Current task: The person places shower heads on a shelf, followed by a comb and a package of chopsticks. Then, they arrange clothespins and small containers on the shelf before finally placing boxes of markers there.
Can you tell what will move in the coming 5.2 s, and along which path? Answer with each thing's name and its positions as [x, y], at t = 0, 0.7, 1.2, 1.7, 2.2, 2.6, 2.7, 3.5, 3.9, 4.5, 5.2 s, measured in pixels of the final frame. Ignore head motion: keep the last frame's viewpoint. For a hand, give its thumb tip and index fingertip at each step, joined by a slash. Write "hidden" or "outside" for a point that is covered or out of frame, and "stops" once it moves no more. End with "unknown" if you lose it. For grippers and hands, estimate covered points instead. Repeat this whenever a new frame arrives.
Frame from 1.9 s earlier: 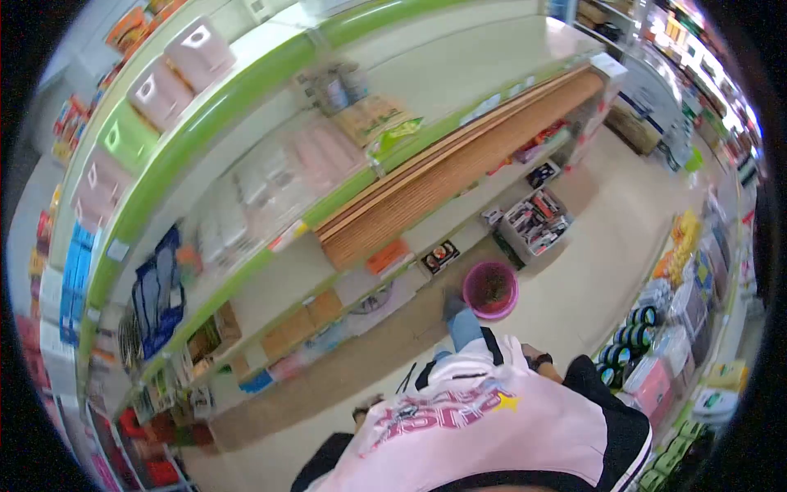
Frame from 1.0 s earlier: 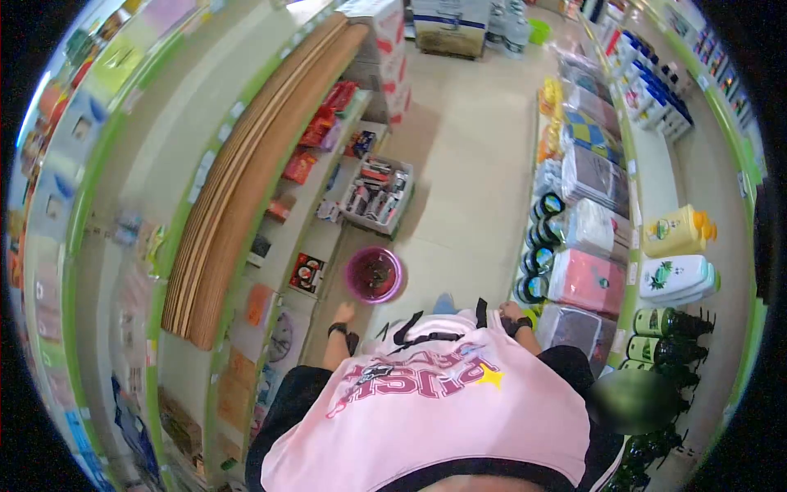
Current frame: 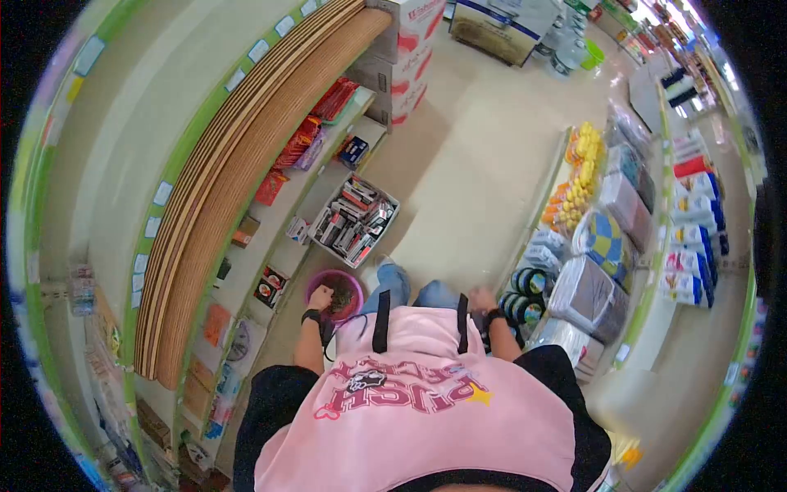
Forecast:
small black and silver pen box with yellow lettering: hidden [364, 191] [364, 191] [363, 189] [362, 186] [355, 224] [353, 226] [348, 227] [346, 232] [360, 241] [359, 210]
red and white BL-150-BR marker box: hidden [353, 175] [353, 175] [353, 175] [353, 175] [353, 175] [353, 175] [349, 177] [351, 180] [374, 209] [394, 176]
left hand: [333, 290]/[332, 295] [396, 250]/[397, 253] [364, 240]/[365, 239] [375, 237]/[377, 239] [371, 243]/[374, 246] [356, 224]/[357, 227] [354, 227]/[355, 230] [349, 228]/[351, 230] [346, 232]/[348, 236] [361, 242]/[361, 248] [358, 208]/[352, 217]
right hand: [466, 297]/[469, 296] [392, 205]/[390, 210] [377, 204]/[377, 210] [370, 203]/[368, 203] [368, 192]/[371, 199] [367, 220]/[369, 227] [365, 219]/[368, 227] [362, 193]/[361, 201] [375, 194]/[369, 201] [401, 236]/[397, 242] [413, 209]/[409, 213]

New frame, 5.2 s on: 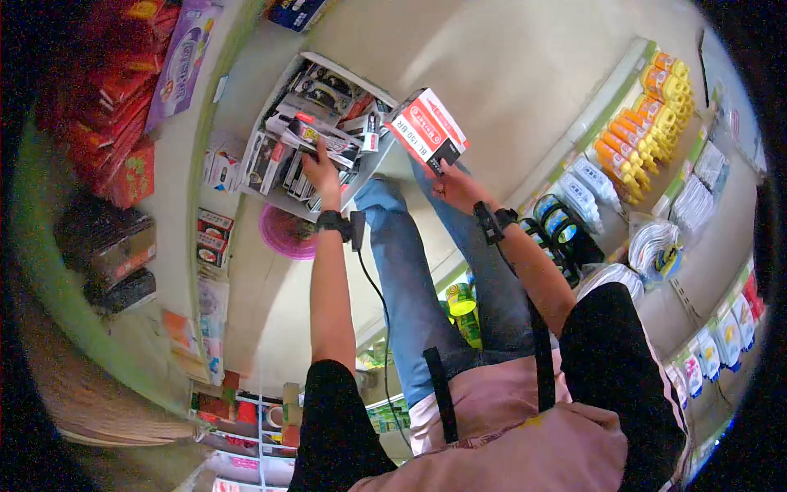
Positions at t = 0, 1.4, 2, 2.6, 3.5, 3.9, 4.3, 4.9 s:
small black and silver pen box with yellow lettering: [325, 138] [311, 94] [311, 94] hidden hidden hidden hidden hidden
red and white BL-150-BR marker box: [427, 130] [396, 124] [440, 139] [479, 337] hidden hidden outside outside
white and black Deli marker box: [289, 125] [296, 126] [343, 172] [255, 346] hidden hidden hidden hidden
left hand: [322, 138]/[310, 145] [321, 133]/[294, 142] [353, 216]/[335, 203] [287, 378]/[273, 356] outside unknown
right hand: [444, 162]/[435, 164] [422, 142]/[417, 141] [460, 155]/[451, 158] [531, 263]/[493, 236] unknown

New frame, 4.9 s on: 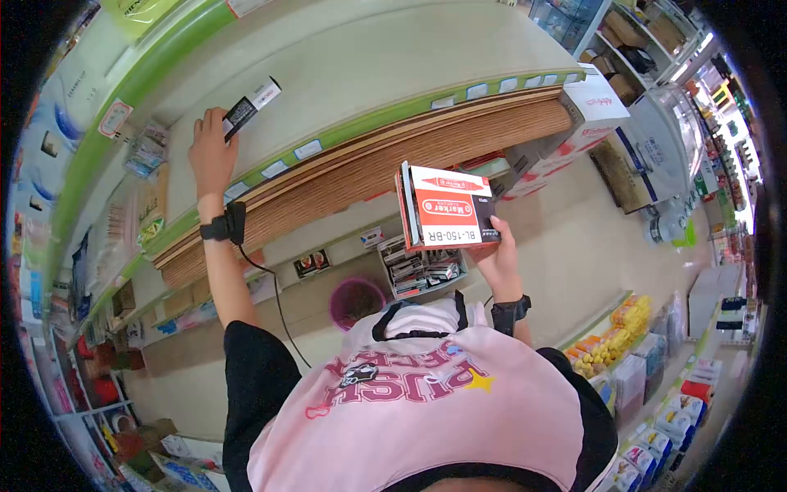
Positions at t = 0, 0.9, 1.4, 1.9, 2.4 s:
red and white BL-150-BR marker box: [449, 207] [450, 199] [455, 203] [470, 203] [470, 200]
left hand: [229, 132]/[222, 112] [401, 211]/[398, 189] [409, 220]/[398, 195] [432, 211]/[403, 178] [425, 210]/[400, 177]
right hand: [494, 218]/[475, 210] [501, 199]/[484, 184] [510, 194]/[489, 177] [519, 194]/[500, 180] [518, 196]/[499, 179]

